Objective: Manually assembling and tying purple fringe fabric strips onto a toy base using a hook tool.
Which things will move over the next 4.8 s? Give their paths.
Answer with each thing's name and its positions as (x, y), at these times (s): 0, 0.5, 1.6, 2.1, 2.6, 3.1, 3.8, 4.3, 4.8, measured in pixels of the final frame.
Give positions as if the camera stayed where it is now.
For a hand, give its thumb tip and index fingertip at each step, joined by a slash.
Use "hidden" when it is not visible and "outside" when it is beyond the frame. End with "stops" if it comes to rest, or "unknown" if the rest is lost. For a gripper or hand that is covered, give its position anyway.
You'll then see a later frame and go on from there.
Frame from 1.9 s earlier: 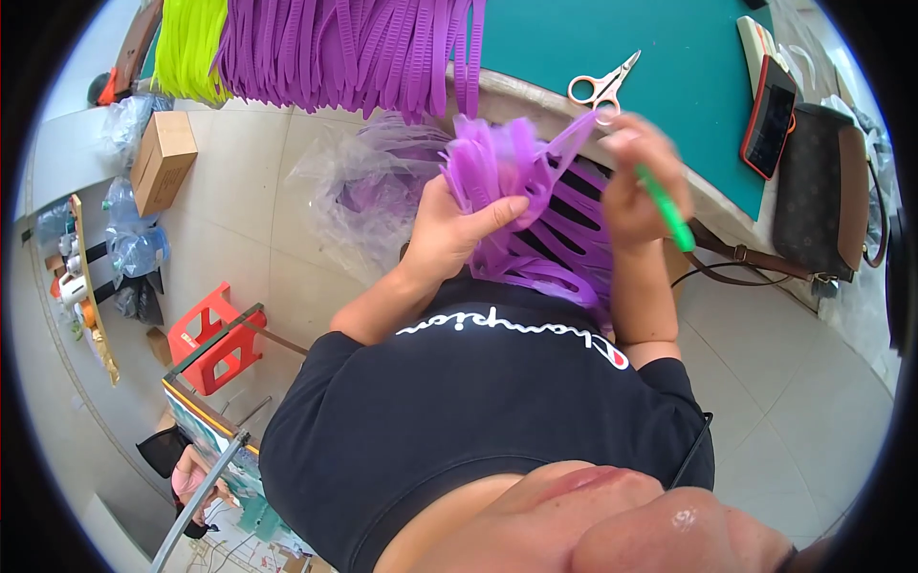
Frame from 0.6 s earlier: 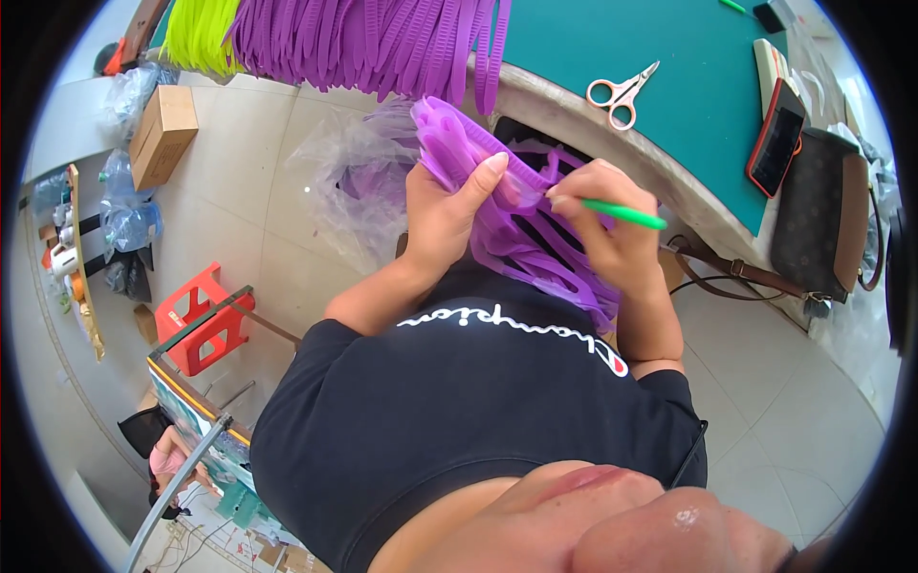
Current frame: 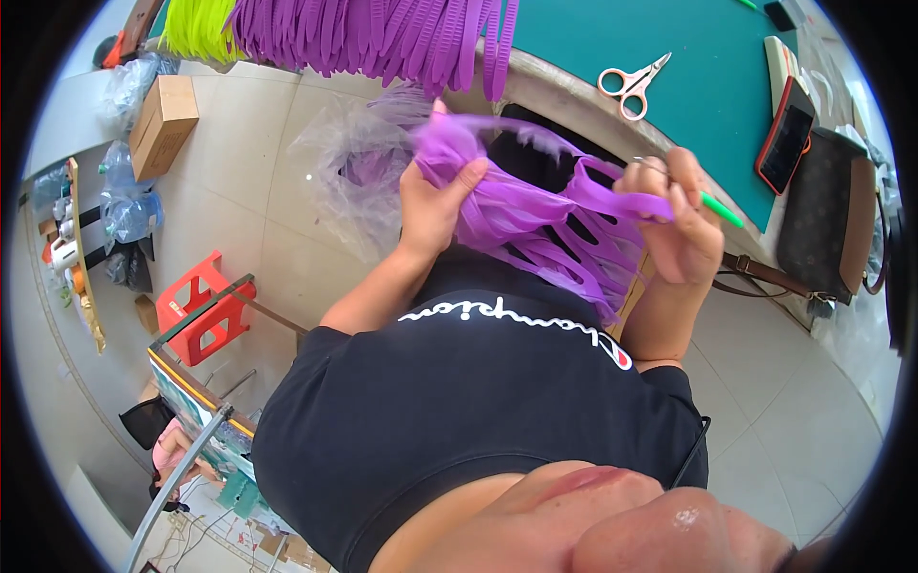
green-handled hook tool: (713, 205) hidden (764, 177) (562, 125) (570, 172) (570, 171) (550, 199) (710, 53) (547, 230)
bundle of purple strips: (519, 212) (530, 224) (563, 227) (511, 200) (493, 199) (486, 195) (480, 196) (510, 209) (481, 204)
left hand: (481, 157)/(455, 116) (427, 149)/(420, 145) (511, 163)/(481, 144) (443, 154)/(459, 143) (449, 166)/(463, 143) (472, 166)/(467, 146) (471, 166)/(465, 145) (485, 184)/(485, 179) (464, 155)/(469, 155)
right hand: (679, 199)/(690, 202) (849, 320)/(849, 314) (730, 140)/(744, 147) (522, 92)/(550, 97) (522, 164)/(547, 157) (520, 169)/(516, 162) (510, 177)/(507, 169) (694, 38)/(686, 31) (507, 196)/(502, 186)

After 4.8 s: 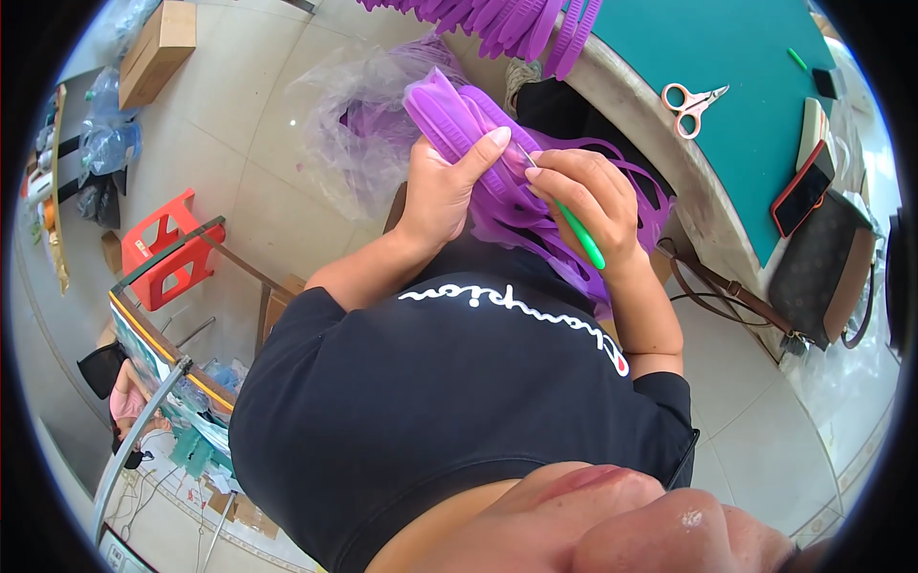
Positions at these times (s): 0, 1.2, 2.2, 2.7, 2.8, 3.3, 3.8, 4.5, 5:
green-handled hook tool: (575, 228) (758, 237) (620, 185) (614, 179) (614, 180) (818, 185) (593, 238) (563, 203) (649, 205)
bundle of purple strips: (509, 186) (536, 194) (509, 189) (511, 189) (511, 190) (552, 220) (506, 180) (504, 175) (530, 189)
left hand: (500, 131)/(504, 132) (478, 133)/(476, 125) (491, 154)/(500, 126) (505, 162)/(503, 126) (506, 162)/(502, 127) (493, 255)/(501, 239) (503, 139)/(499, 126) (498, 140)/(491, 122) (505, 155)/(499, 134)
right hand: (536, 183)/(539, 173) (733, 213)/(744, 218) (567, 145)/(552, 108) (561, 159)/(549, 159) (557, 162)/(547, 161) (793, 116)/(785, 107) (540, 181)/(548, 171) (535, 178)/(539, 172) (583, 181)/(619, 189)

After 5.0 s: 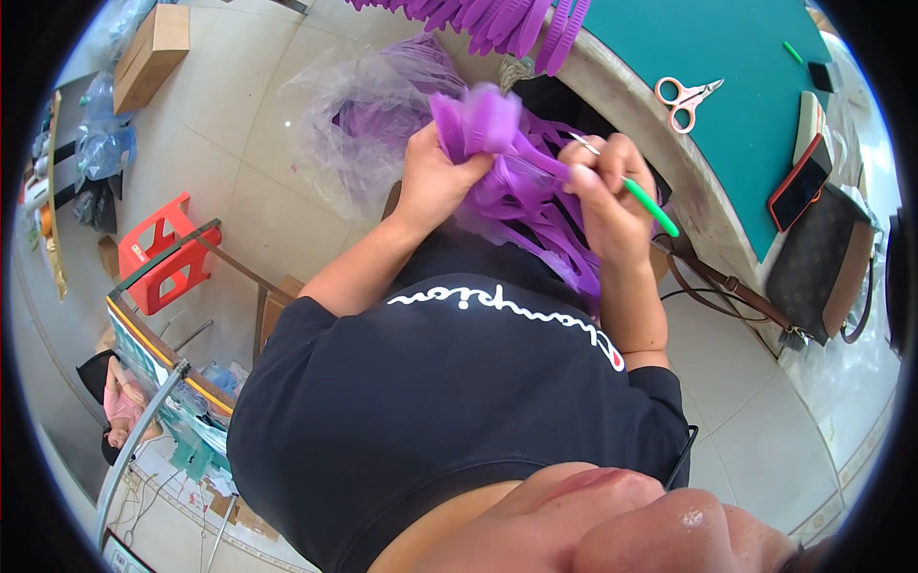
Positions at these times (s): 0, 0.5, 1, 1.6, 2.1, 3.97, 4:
green-handled hook tool: (644, 201) hidden hidden (631, 204) (583, 176) (555, 226) (554, 225)
bundle of purple strips: (524, 186) (527, 189) (531, 192) (500, 185) (488, 176) stops
left hand: (498, 152)/(492, 131) (450, 129)/(451, 121) (456, 135)/(473, 133) (484, 163)/(482, 96) (450, 155)/(428, 65) (493, 131)/(493, 135) (493, 131)/(492, 134)
right hand: (577, 177)/(613, 184) (822, 275)/(814, 277) (828, 325)/(818, 318) (576, 164)/(545, 140) (519, 149)/(526, 131) (515, 180)/(522, 170) (515, 179)/(522, 169)

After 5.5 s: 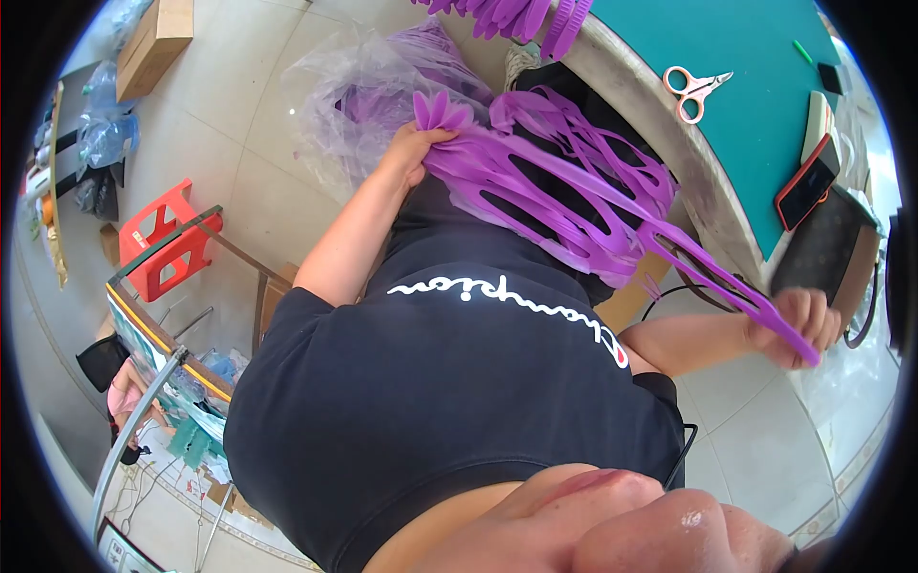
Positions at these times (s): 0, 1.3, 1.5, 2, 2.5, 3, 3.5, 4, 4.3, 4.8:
green-handled hook tool: hidden (618, 164) (615, 164) (722, 195) (653, 178) (575, 220) (556, 197) (602, 207) (574, 205) (578, 210)
bundle of purple strips: (545, 186) (506, 165) (505, 165) (542, 168) (513, 168) (499, 166) stops
left hand: (454, 130)/(457, 120) (502, 143)/(496, 96) (502, 142)/(497, 95) (490, 174)/(506, 135) (504, 137)/(507, 128) (490, 117)/(492, 102) (486, 116)/(486, 104) (488, 104)/(492, 110) (494, 109)/(497, 99) (500, 120)/(496, 109)
right hand: (813, 356)/(815, 350) (562, 144)/(553, 143) (558, 147)/(550, 142) (695, 122)/(694, 121) (592, 141)/(587, 137) (522, 171)/(526, 156) (534, 159)/(536, 146) (547, 159)/(542, 150) (528, 167)/(528, 151) (530, 172)/(537, 161)

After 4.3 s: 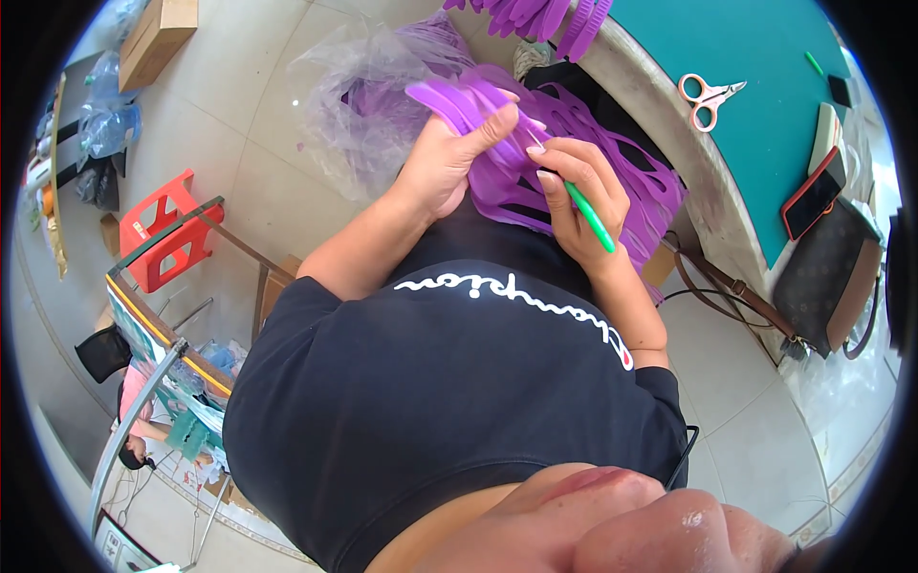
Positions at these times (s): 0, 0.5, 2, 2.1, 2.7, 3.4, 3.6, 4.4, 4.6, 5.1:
green-handled hook tool: (585, 209) (588, 214) (760, 288) (750, 277) (633, 175) (626, 182) (671, 196) (582, 231) (566, 227) (602, 193)
bundle of purple strips: (509, 165) (509, 165) (554, 182) (553, 181) (523, 153) (523, 160) (537, 154) (514, 156) (511, 153) (518, 149)
left hand: (507, 108)/(509, 99) (512, 120)/(508, 109) (479, 121)/(476, 106) (472, 120)/(469, 109) (468, 112)/(481, 102) (525, 146)/(523, 127) (514, 170)/(514, 151) (514, 128)/(514, 129) (511, 130)/(511, 131) (518, 142)/(514, 127)
right hand: (540, 169)/(540, 153) (541, 174)/(549, 163) (724, 316)/(738, 297) (746, 352)/(760, 334) (599, 128)/(609, 123) (575, 149)/(562, 152) (648, 136)/(639, 132) (530, 182)/(538, 171) (530, 178)/(536, 171) (546, 160)/(574, 156)

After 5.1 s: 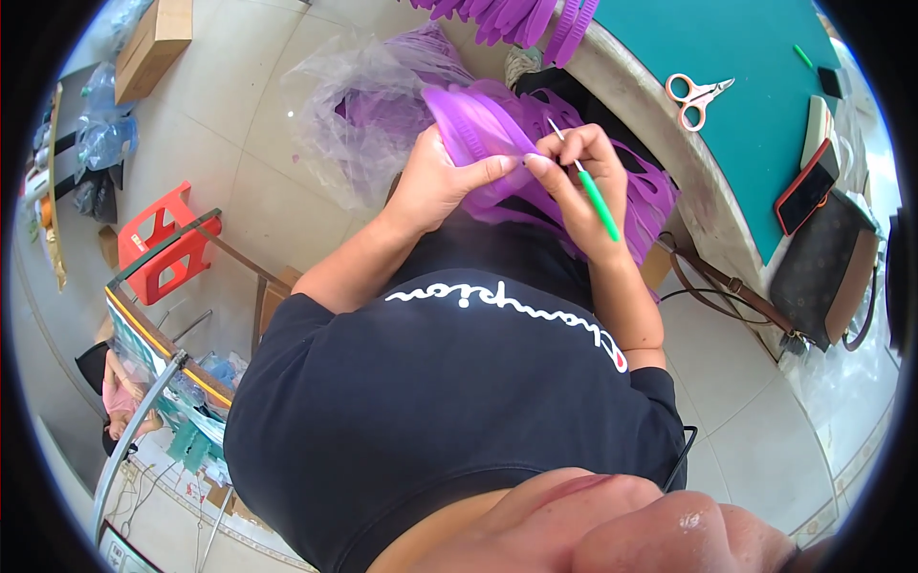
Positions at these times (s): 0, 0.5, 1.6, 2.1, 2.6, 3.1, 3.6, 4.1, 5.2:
green-handled hook tool: (594, 196) (759, 352) (616, 206) (755, 201) (637, 234) (566, 240) (630, 197) (716, 305) (612, 179)
bundle of purple strips: (509, 155) (551, 188) (522, 158) (562, 182) (526, 169) (521, 156) (528, 161) (553, 178) (521, 154)
left hand: (509, 148)/(505, 133) (454, 136)/(453, 126) (512, 168)/(494, 89) (470, 218)/(494, 178) (503, 148)/(505, 126) (510, 139)/(504, 114) (510, 147)/(494, 112) (455, 139)/(448, 120) (512, 162)/(499, 97)
right hand: (537, 165)/(565, 160) (712, 395)/(721, 389) (581, 174)/(540, 179) (738, 134)/(704, 129) (583, 182)/(583, 175) (522, 190)/(536, 181) (580, 152)/(577, 163) (666, 349)/(685, 332) (562, 163)/(546, 166)

